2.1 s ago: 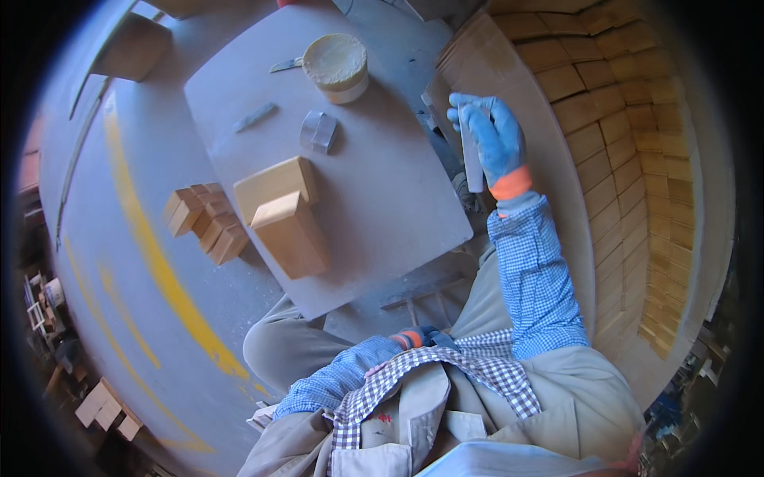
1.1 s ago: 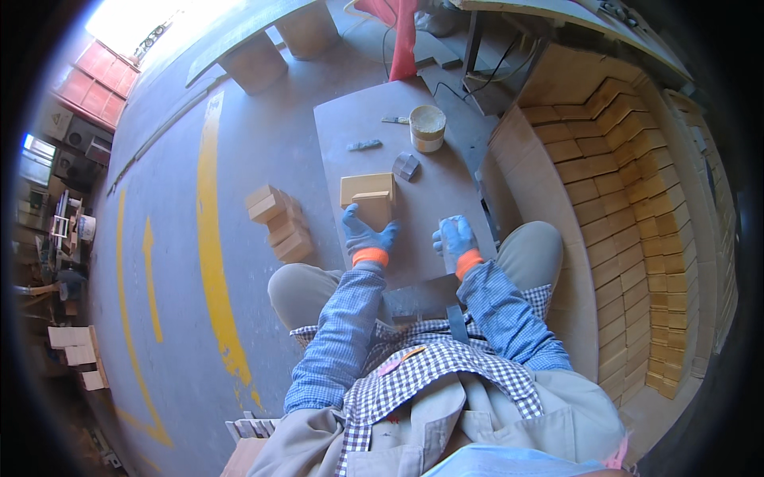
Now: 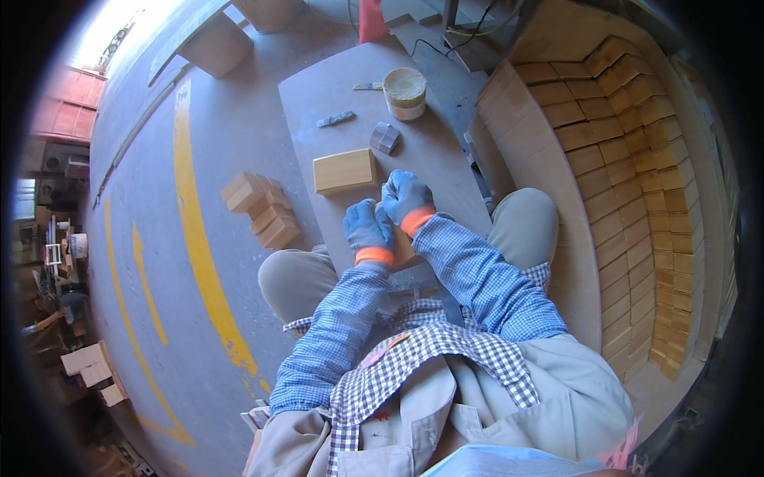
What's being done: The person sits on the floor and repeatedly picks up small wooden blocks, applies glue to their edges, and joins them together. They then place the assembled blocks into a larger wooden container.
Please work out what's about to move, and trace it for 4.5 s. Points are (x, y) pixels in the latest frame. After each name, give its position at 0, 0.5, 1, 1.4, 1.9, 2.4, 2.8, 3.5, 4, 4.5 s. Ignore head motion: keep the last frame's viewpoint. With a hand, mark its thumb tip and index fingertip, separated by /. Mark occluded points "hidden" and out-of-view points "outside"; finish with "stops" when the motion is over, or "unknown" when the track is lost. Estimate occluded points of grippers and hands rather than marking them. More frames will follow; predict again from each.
folded gray sandpaper: (389, 193) (402, 215) (408, 219) (415, 233) (431, 256) (434, 241) (440, 251) (431, 232) (443, 254) (434, 268)
left hand: (382, 207)/(371, 200) (382, 208)/(373, 201) (384, 207)/(374, 201) (383, 206)/(374, 201) (382, 205)/(373, 199) (379, 233)/(357, 217) (395, 218)/(387, 209) (396, 216)/(389, 208) (395, 216)/(389, 209) (390, 219)/(378, 202)
right hand: (389, 191)/(398, 196) (396, 204)/(404, 209) (403, 209)/(410, 214) (399, 212)/(407, 218) (409, 232)/(417, 236) (424, 213)/(424, 216) (425, 226)/(429, 227) (418, 217)/(427, 220) (415, 224)/(422, 230) (418, 246)/(423, 247)

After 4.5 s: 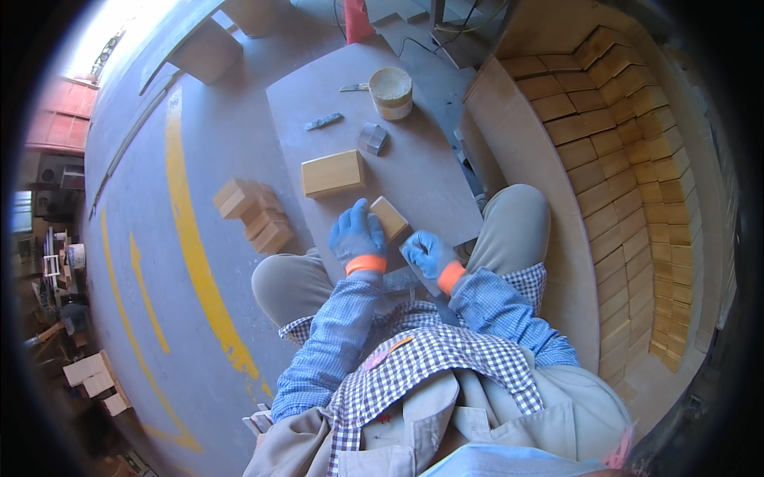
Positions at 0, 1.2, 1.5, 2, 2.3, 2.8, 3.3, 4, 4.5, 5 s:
folded gray sandpaper: (423, 270) (397, 213) (426, 257) (421, 278) (425, 244) (412, 212) (415, 215) (428, 239) (454, 260) (449, 232)
left hand: (375, 221)/(362, 205) (374, 206)/(366, 193) (375, 207)/(367, 194) (365, 212)/(353, 197) (368, 230)/(343, 209) (386, 211)/(378, 195) (386, 212)/(378, 195) (387, 212)/(379, 196) (395, 207)/(374, 191) (406, 236)/(379, 210)
right hand: (406, 247)/(411, 248) (388, 202)/(397, 206) (401, 234)/(408, 239) (407, 258)/(411, 256) (411, 217)/(414, 220) (400, 208)/(408, 211) (404, 209)/(411, 212) (403, 215)/(409, 218) (431, 236)/(436, 239) (437, 204)/(433, 209)

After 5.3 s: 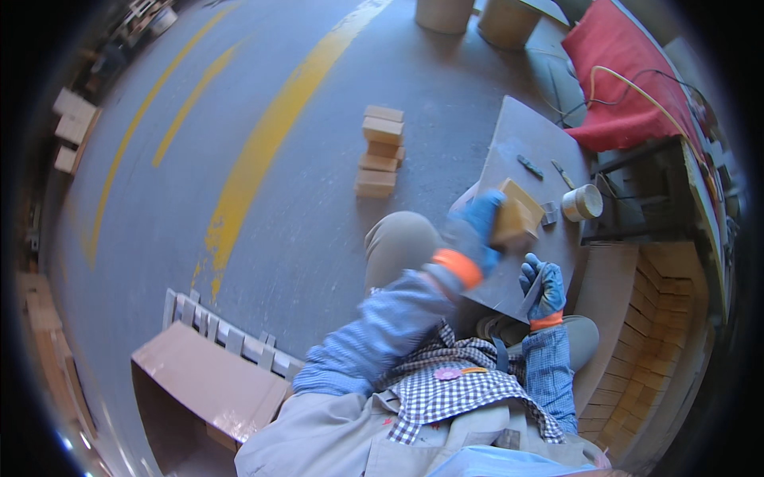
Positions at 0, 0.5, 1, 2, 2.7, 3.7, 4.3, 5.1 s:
folded gray sandpaper: (532, 292) (517, 299) (515, 296) (529, 252) (509, 286) (503, 290) (519, 242) (494, 308)
rectangular wooden block: (510, 223) (379, 159) (386, 144) stops
rectangular wooden block: (524, 200) (524, 200) (524, 200) (508, 259) (508, 259) (501, 264) stops
left hand: (501, 244)/(501, 202) (372, 157)/(380, 149) (481, 188)/(490, 144) (502, 275)/(512, 241) (501, 277)/(513, 241) (500, 276)/(500, 236) (511, 248)/(509, 235) (512, 248)/(509, 236)
right hand: (550, 269)/(541, 263) (530, 276)/(524, 281) (527, 272)/(522, 278) (529, 252)/(529, 257) (513, 259)/(511, 263) (509, 267)/(507, 269) (520, 239)/(521, 245) (497, 278)/(495, 285)

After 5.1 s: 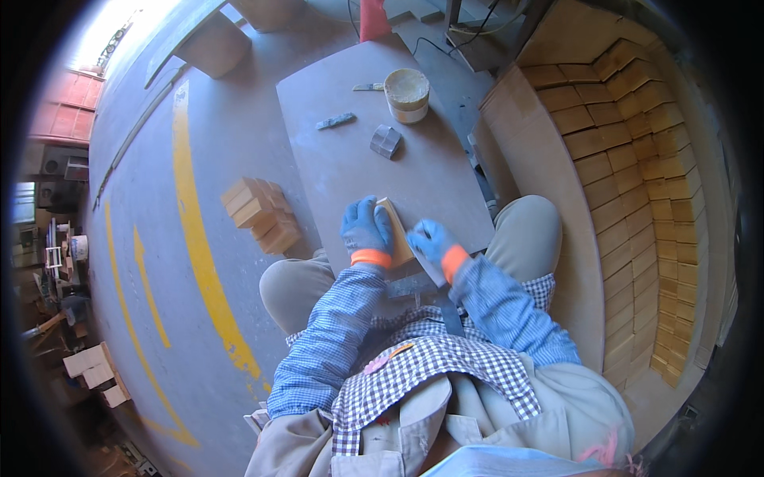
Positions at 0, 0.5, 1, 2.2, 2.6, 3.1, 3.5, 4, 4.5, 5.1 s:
folded gray sandpaper: (427, 261) (426, 286) (428, 245) (416, 218) (419, 253) (434, 274) (436, 275) (389, 191) (399, 211) (429, 263)
left hand: (381, 208)/(372, 199) (372, 208)/(361, 196) (385, 216)/(375, 203) (387, 215)/(380, 208) (380, 226)/(358, 208) (375, 218)/(355, 203) (376, 217)/(356, 201) (377, 215)/(360, 199) (376, 215)/(360, 201) (377, 213)/(352, 201)
right hand: (405, 235)/(413, 240) (412, 266)/(417, 267) (413, 225)/(420, 228) (397, 198)/(404, 203) (407, 229)/(411, 232) (419, 249)/(424, 250) (420, 250)/(425, 252) (384, 187)/(392, 191) (390, 195)/(399, 200) (408, 235)/(415, 241)

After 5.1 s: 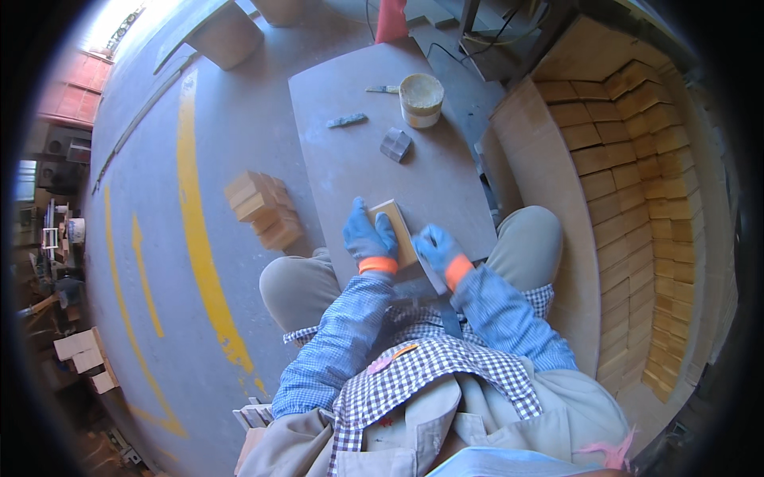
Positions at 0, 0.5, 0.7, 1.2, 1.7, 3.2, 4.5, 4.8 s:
folded gray sandpaper: (431, 268) (424, 242) (421, 227) (420, 224) (543, 227) (652, 401) stops
rectangular wooden block: (393, 235) (381, 223) (270, 192) (278, 225) hidden hidden hidden hidden
left hand: (382, 216)/(358, 201) (386, 217)/(348, 186) (282, 204)/(249, 177) (262, 217)/(263, 208) (377, 133)/(377, 108) (651, 360)/(664, 325) (649, 355)/(673, 326) (655, 348)/(678, 321)
right hand: (411, 239)/(418, 245) (414, 216)/(413, 220) (411, 204)/(411, 206) (416, 215)/(415, 218) (528, 220)/(524, 211) (666, 396)/(661, 397) (663, 400)/(659, 398) (668, 394)/(663, 393)

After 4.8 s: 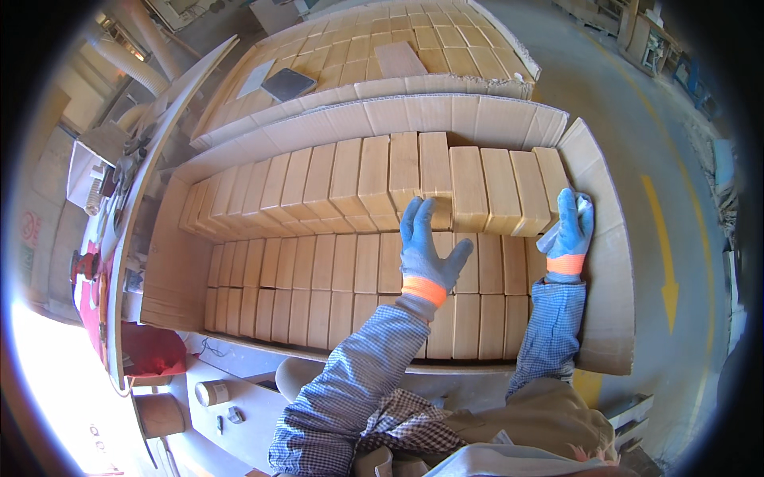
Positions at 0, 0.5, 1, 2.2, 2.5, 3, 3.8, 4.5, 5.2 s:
folded gray sandpaper: (561, 229) (590, 265) (428, 334) (234, 447) (243, 459) (255, 476) (271, 451) (258, 450) (258, 445)
row of four wooden blocks: (506, 191) (515, 237) (329, 340) (264, 437) stops
orange air blow gun with hose: (112, 217) (112, 217) (112, 217) (112, 217) (114, 282) (58, 206) (300, 339) (266, 235) (385, 265)
left hand: (469, 243)/(433, 200) (478, 263)/(461, 242) (308, 407)/(272, 380) (240, 450)/(241, 440) (246, 460)/(247, 454) (257, 475)/(258, 470) (278, 452)/(277, 450) (264, 449)/(264, 450) (264, 445)/(263, 446)
right hand: (569, 191)/(566, 199) (578, 248)/(572, 255) (403, 335)/(410, 338) (176, 424)/(169, 412) (100, 309)/(100, 282) (51, 305)/(57, 307) (264, 406)/(263, 388) (227, 256)/(251, 287) (342, 304)/(343, 327)

